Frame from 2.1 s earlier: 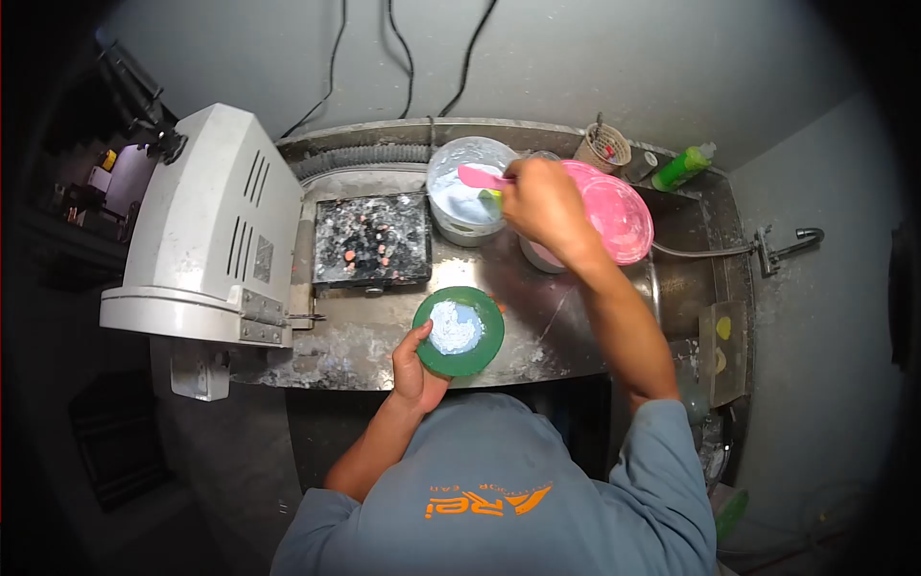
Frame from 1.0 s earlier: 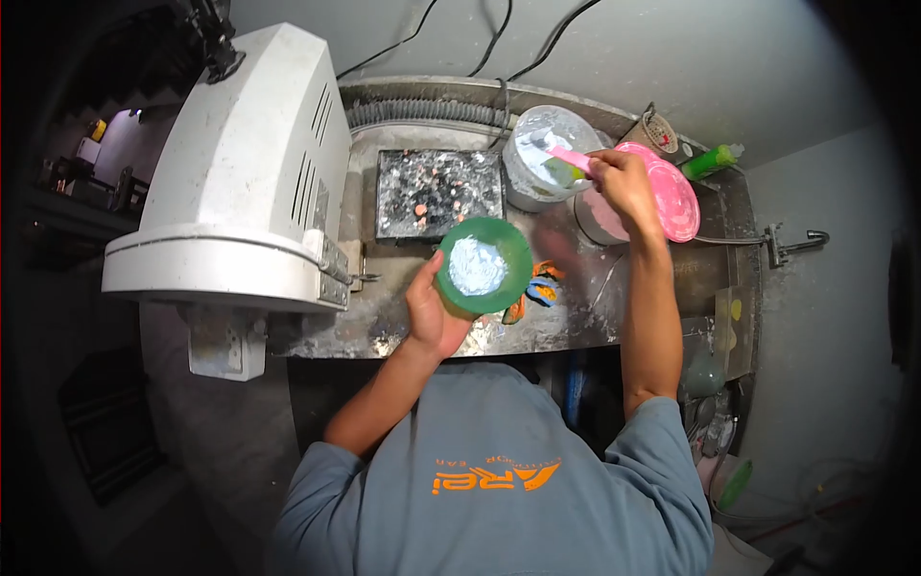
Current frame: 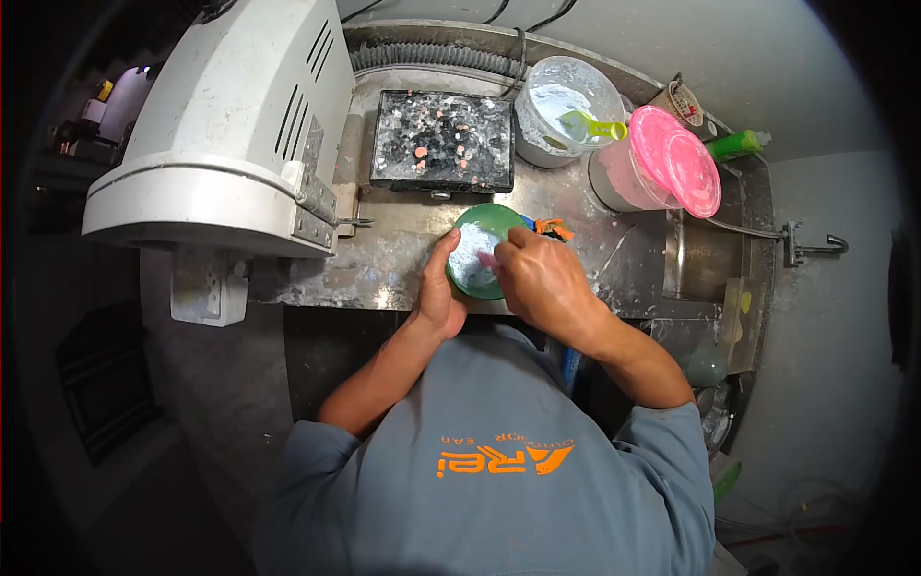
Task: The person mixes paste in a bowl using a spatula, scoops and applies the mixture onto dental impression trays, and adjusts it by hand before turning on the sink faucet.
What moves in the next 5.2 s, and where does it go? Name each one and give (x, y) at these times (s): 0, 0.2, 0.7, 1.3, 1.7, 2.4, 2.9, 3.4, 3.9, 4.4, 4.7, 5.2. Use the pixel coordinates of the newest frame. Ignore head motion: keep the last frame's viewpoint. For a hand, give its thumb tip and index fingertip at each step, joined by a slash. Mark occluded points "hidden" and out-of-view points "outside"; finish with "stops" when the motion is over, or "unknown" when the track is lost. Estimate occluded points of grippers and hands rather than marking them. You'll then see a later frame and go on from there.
green mixing bowl: (486, 252) (472, 252) (461, 259) (462, 269) (463, 260) (456, 272) (461, 252) (455, 245) (482, 244) (529, 272) (574, 263) (643, 263)
pink spatula: (491, 261) (496, 266) (464, 261) (464, 270) (457, 281) (444, 281) (457, 277) (478, 249) (484, 266) (570, 235) (618, 274) (691, 285)
left hand: (448, 232)/(480, 225) (436, 227)/(474, 223) (427, 235)/(462, 233) (436, 243)/(466, 244) (431, 244)/(455, 237) (432, 240)/(462, 246) (434, 233)/(448, 226) (425, 216)/(455, 216) (451, 214)/(480, 216) (524, 227)/(540, 240) (562, 236)/(569, 236) (637, 239)/(635, 236)
right hand: (507, 268)/(512, 260) (512, 267)/(515, 261) (493, 264)/(493, 256) (493, 266)/(495, 259) (481, 273)/(491, 272) (482, 275)/(479, 269) (475, 268)/(491, 271) (513, 256)/(485, 239) (518, 265)/(498, 256) (576, 241)/(560, 236) (599, 277)/(594, 269) (659, 294)/(656, 289)

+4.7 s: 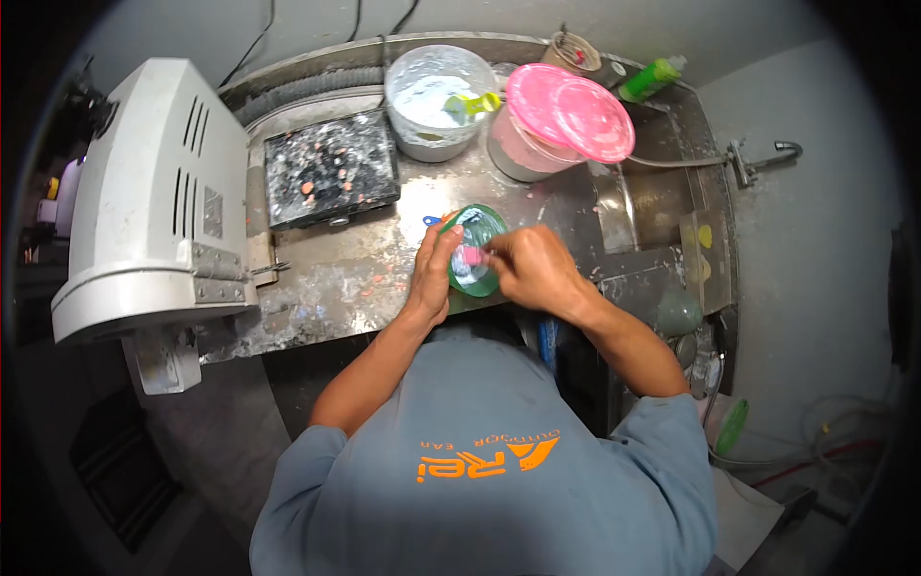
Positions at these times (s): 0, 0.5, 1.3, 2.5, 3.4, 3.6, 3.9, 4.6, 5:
green mixing bowl: (475, 251) (555, 229) (594, 229) (601, 240) (711, 180) (726, 170) (731, 172) (615, 246) (473, 262)
pink spatula: (479, 256) (594, 240) (654, 217) (787, 189) (787, 189) (787, 189) (787, 189) (705, 223) (542, 265)
left hand: (451, 227)/(464, 225) (539, 206)/(541, 203) (585, 202)/(586, 206) (581, 203)/(597, 220) (713, 148)/(707, 173) (728, 142)/(726, 165) (734, 144)/(730, 164) (602, 209)/(609, 222) (433, 226)/(469, 221)
right hand: (500, 258)/(494, 251) (581, 257)/(578, 252) (636, 238)/(633, 231) (750, 185)/(759, 189) (753, 179)/(755, 179) (753, 180)/(754, 179) (756, 180)/(754, 181) (651, 255)/(656, 239) (516, 278)/(508, 267)

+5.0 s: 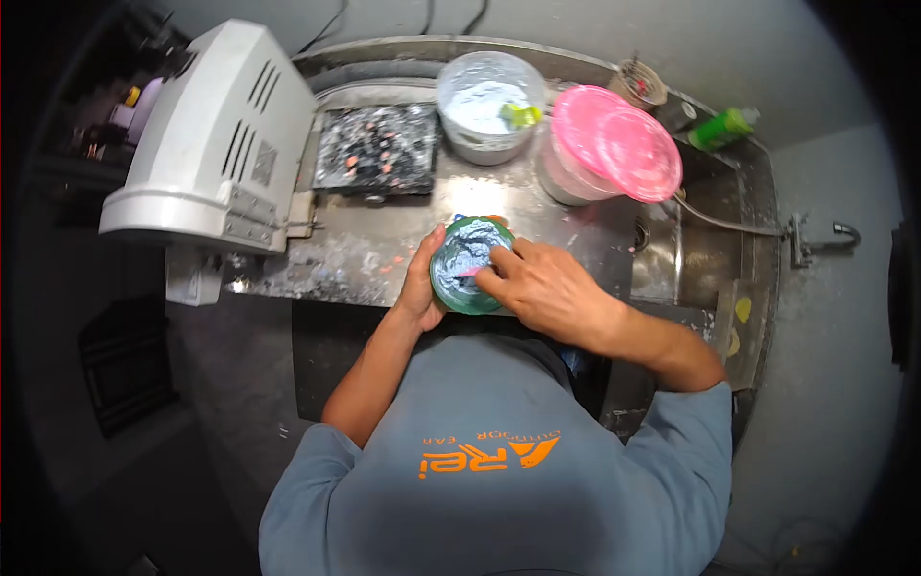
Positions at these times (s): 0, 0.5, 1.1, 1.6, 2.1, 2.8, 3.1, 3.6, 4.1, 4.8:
green mixing bowl: (472, 265) (369, 260) (379, 235) (380, 243) (369, 238) (365, 244) (363, 240) (355, 238) stops
pink spatula: (473, 272) (342, 256) (308, 253) (304, 255) (301, 261) (294, 270) (300, 249) (296, 245) (289, 249) (297, 245)
left hand: (440, 222)/(481, 226) (338, 247)/(358, 237) (346, 220)/(383, 221) (347, 212)/(387, 219) (331, 217)/(369, 212) (337, 221)/(360, 227) (329, 226)/(355, 226) (327, 224)/(352, 224) (317, 232)/(342, 221) (323, 216)/(361, 216)
right hand: (503, 290)/(497, 277) (425, 264)/(424, 242) (385, 254)/(393, 253) (390, 248)/(392, 242) (384, 255)/(392, 252) (378, 272)/(386, 267) (381, 256)/(387, 256) (381, 247)/(392, 244) (373, 253)/(377, 247) (384, 244)/(393, 243)

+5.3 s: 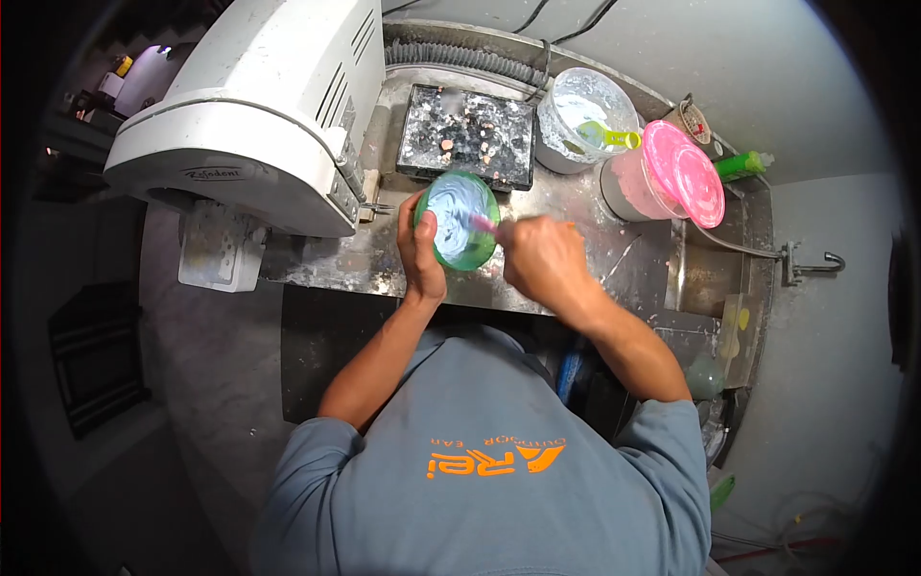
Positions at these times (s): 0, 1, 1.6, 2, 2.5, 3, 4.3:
green mixing bowl: (459, 220) (489, 266) (469, 226) (479, 235) (484, 258) (476, 232) (487, 244)
pink spatula: (486, 225) (501, 269) (496, 216) (480, 245) (486, 243) (492, 242) (498, 237)
left hand: (428, 214)/(434, 194) (484, 207)/(511, 235) (426, 207)/(461, 200) (438, 211)/(462, 208) (463, 208)/(495, 222) (432, 205)/(470, 207) (443, 212)/(477, 216)
right hand: (511, 243)/(515, 243) (522, 272)/(517, 266) (520, 241)/(521, 235) (501, 248)/(512, 250) (520, 248)/(518, 247) (511, 250)/(518, 256) (525, 259)/(519, 254)

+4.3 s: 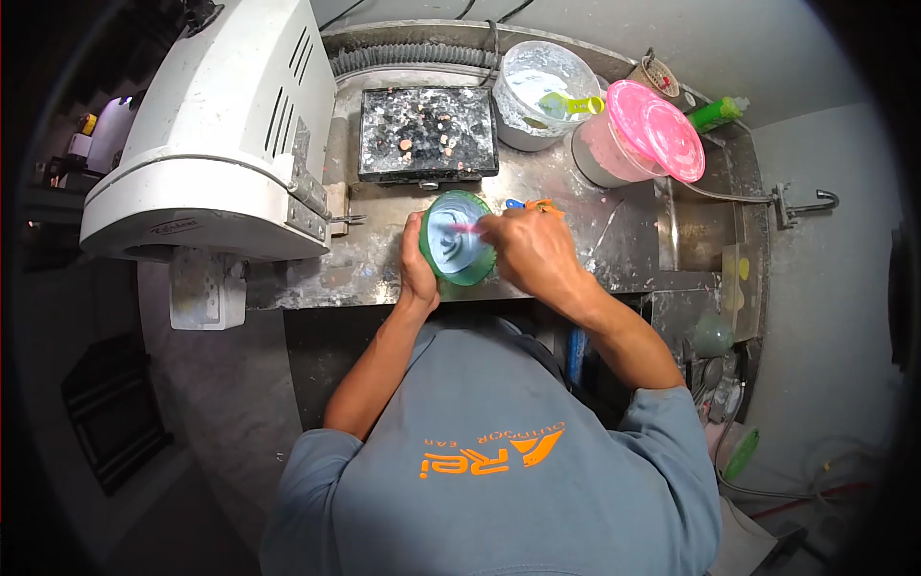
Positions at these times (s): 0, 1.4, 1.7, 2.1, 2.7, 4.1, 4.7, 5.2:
green mixing bowl: (460, 238) (569, 212) (591, 222) (642, 252) stops
pink spatula: (469, 229) (641, 236) (655, 236) (671, 261) stops
left hand: (411, 214)/(446, 211) (574, 180)/(591, 187) (601, 191)/(614, 196) (629, 227)/(620, 232) (519, 224)/(522, 223) (475, 201)/(461, 212) (441, 190)/(425, 201) (523, 231)/(510, 225)
right hand: (501, 247)/(493, 242) (632, 245)/(651, 223) (648, 245)/(664, 217) (686, 252)/(678, 231) (681, 239)/(675, 227) (675, 247)/(672, 238) (676, 248)/(673, 238) (672, 251)/(673, 250)

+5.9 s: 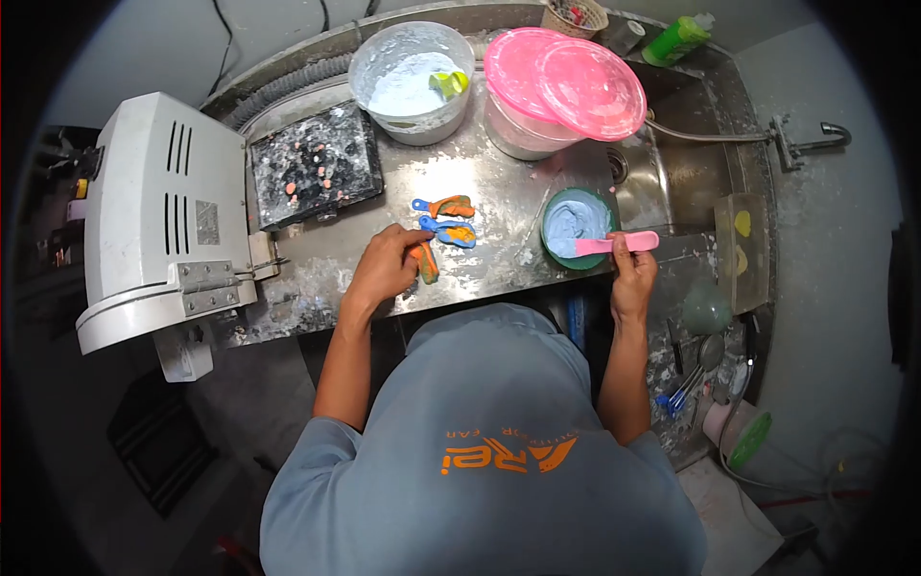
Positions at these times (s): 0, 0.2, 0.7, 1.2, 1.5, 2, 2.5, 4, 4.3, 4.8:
pink spatula: (614, 243) (621, 240) (632, 242) (626, 234) (570, 224) (379, 197) (357, 205) (444, 215) (438, 222) (447, 223)
blue dental tray with orange impression: (424, 261) (428, 261) (407, 248) (350, 221) (341, 199) stops
left hand: (412, 256)/(428, 238) (413, 262)/(426, 244) (405, 271)/(391, 261) (348, 243)/(338, 240) (347, 221)/(351, 220) (343, 224)/(351, 223) stops
right hand: (619, 236)/(609, 235) (629, 232)/(615, 232) (646, 236)/(634, 235) (645, 231)/(631, 227) (593, 220)/(580, 216) (383, 191)/(385, 192) (356, 200)/(361, 200) (459, 212)/(455, 209) (452, 217)/(446, 215) (459, 217)/(455, 216)

